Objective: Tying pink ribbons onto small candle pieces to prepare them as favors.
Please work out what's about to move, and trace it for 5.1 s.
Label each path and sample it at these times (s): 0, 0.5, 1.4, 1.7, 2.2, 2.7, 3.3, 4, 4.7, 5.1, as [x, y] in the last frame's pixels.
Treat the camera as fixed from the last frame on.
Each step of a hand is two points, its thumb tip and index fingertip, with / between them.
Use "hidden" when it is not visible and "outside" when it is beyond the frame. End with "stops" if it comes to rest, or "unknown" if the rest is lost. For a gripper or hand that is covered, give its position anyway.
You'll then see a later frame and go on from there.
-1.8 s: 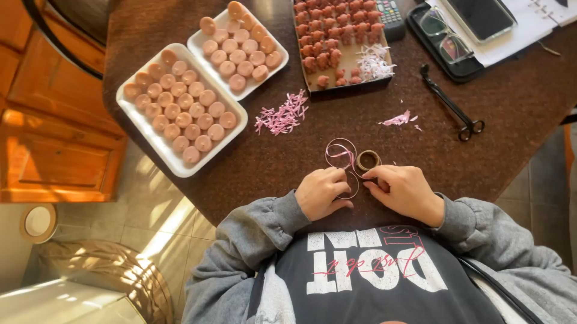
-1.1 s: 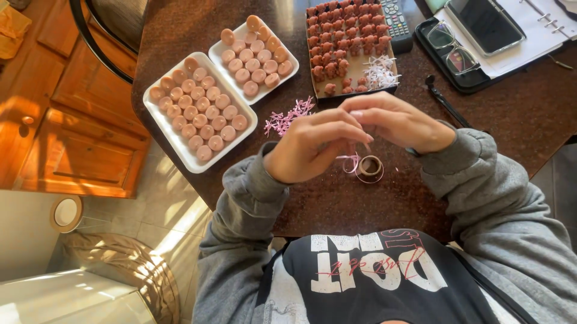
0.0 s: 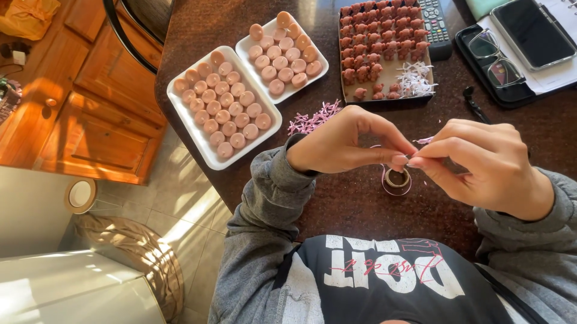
long thin pink ribbon: [397, 164] [405, 153] [400, 158] [407, 159] [405, 142] [401, 142] [400, 146] [404, 145] stops
left hand: [403, 165]/[419, 155] [395, 161]/[398, 158] [403, 155]/[395, 158] [402, 156]/[402, 160] [396, 132]/[402, 114] [400, 125]/[404, 114] [407, 122]/[408, 114] [403, 128]/[403, 128] [411, 131]/[408, 129] [409, 131]/[409, 127]
right hand: [412, 162]/[425, 156] [428, 143]/[415, 129] [404, 158]/[407, 162] [427, 135]/[426, 144] [419, 116]/[421, 113] [411, 123]/[408, 118] [396, 131]/[407, 124] [415, 116]/[422, 117] [415, 127]/[422, 124] [425, 123]/[422, 120]

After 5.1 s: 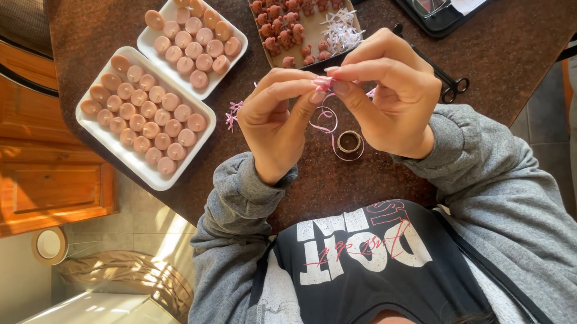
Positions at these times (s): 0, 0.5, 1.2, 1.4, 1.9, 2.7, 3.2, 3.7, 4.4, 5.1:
left hand: [322, 92]/[321, 87] [327, 90]/[324, 87] [319, 86]/[317, 81] [319, 86]/[319, 81] [325, 90]/[327, 88] [321, 104]/[316, 103] [313, 88]/[306, 93] [316, 92]/[325, 81] [319, 96]/[318, 98] [325, 106]/[316, 106]
right hand: [336, 78]/[333, 74] [335, 78]/[335, 74] [333, 79]/[325, 72] [332, 81]/[325, 73] [340, 81]/[339, 79] [339, 105]/[324, 99] [323, 94]/[319, 92] [331, 82]/[326, 87] [326, 88]/[321, 86] [330, 96]/[323, 94]

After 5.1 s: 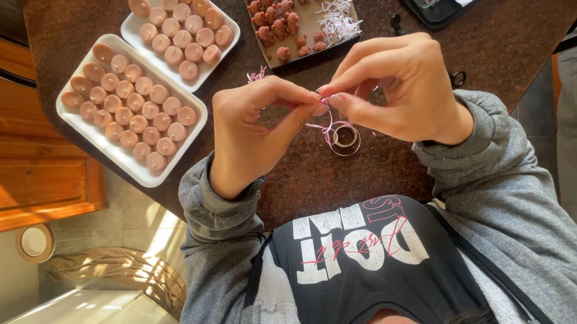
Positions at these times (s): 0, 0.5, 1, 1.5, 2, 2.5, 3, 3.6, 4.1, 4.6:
left hand: [323, 104]/[314, 105] [322, 114]/[317, 111] [318, 102]/[316, 98] [316, 93]/[313, 89] [319, 92]/[317, 85] [320, 91]/[317, 86] [321, 98]/[318, 91] [319, 94]/[318, 86] [323, 105]/[314, 99] [319, 111]/[281, 90]
right hand: [329, 94]/[322, 92] [327, 104]/[326, 103] [327, 98]/[326, 99] [327, 105]/[326, 104] [328, 106]/[328, 100] [335, 99]/[330, 94] [331, 84]/[331, 85] [328, 80]/[329, 79] [331, 81]/[319, 75] [322, 109]/[319, 100]

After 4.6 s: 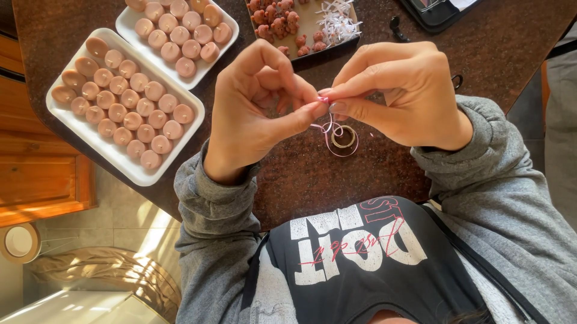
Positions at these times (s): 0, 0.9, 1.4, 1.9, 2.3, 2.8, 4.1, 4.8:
long thin pink ribbon: [329, 115] [346, 93] [315, 102] [327, 103] [329, 106] [336, 114] [335, 107] [325, 96]
left hand: [325, 107]/[287, 85] [314, 92]/[317, 78] [313, 87]/[315, 82] [321, 90]/[319, 56] [327, 83]/[327, 64] [324, 74]/[326, 69] [326, 73]/[334, 72] [318, 63]/[322, 62]
right hand: [327, 105]/[324, 96] [369, 44]/[366, 44] [326, 84]/[325, 60] [327, 75]/[328, 72] [332, 71]/[328, 72] [326, 73]/[329, 65] [346, 66]/[352, 66] [332, 68]/[330, 60]

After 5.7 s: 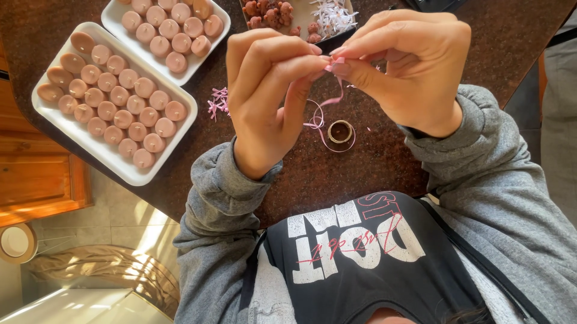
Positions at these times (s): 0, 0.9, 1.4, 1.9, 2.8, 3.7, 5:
long thin pink ribbon: [332, 97] [330, 92] [346, 105] [351, 102] [341, 104] [333, 103] [325, 116]
left hand: [313, 67]/[325, 61] [319, 68]/[327, 55] [322, 76]/[329, 76] [320, 80]/[328, 84] [314, 84]/[318, 86] [326, 77]/[334, 77] [328, 118]/[329, 121]
right hand: [323, 59]/[339, 56] [336, 51]/[337, 56] [333, 64]/[350, 68] [337, 91]/[352, 80] [338, 92]/[331, 83] [341, 66]/[347, 70] [351, 118]/[338, 113]

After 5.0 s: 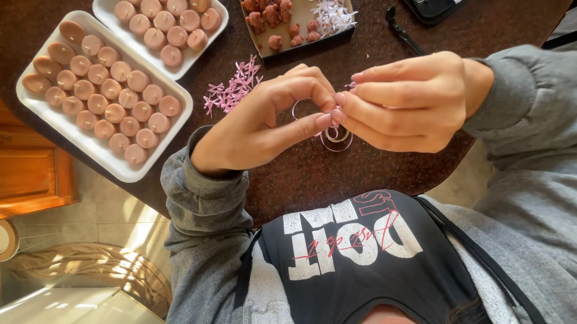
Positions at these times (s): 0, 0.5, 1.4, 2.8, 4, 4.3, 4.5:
long thin pink ribbon: [328, 117] [331, 116] [329, 101] [348, 95] [341, 87] [342, 87] [344, 83]
left hand: [332, 119]/[331, 122] [331, 124]/[335, 119] [324, 96]/[316, 103] [341, 86]/[353, 78] [327, 70]/[336, 67] [327, 73]/[335, 70] [323, 72]/[332, 73]
right hand: [353, 120]/[341, 114] [355, 125]/[340, 113] [336, 99]/[328, 81] [347, 79]/[359, 82] [339, 76]/[342, 77] [344, 80]/[349, 82] [348, 87]/[354, 89]

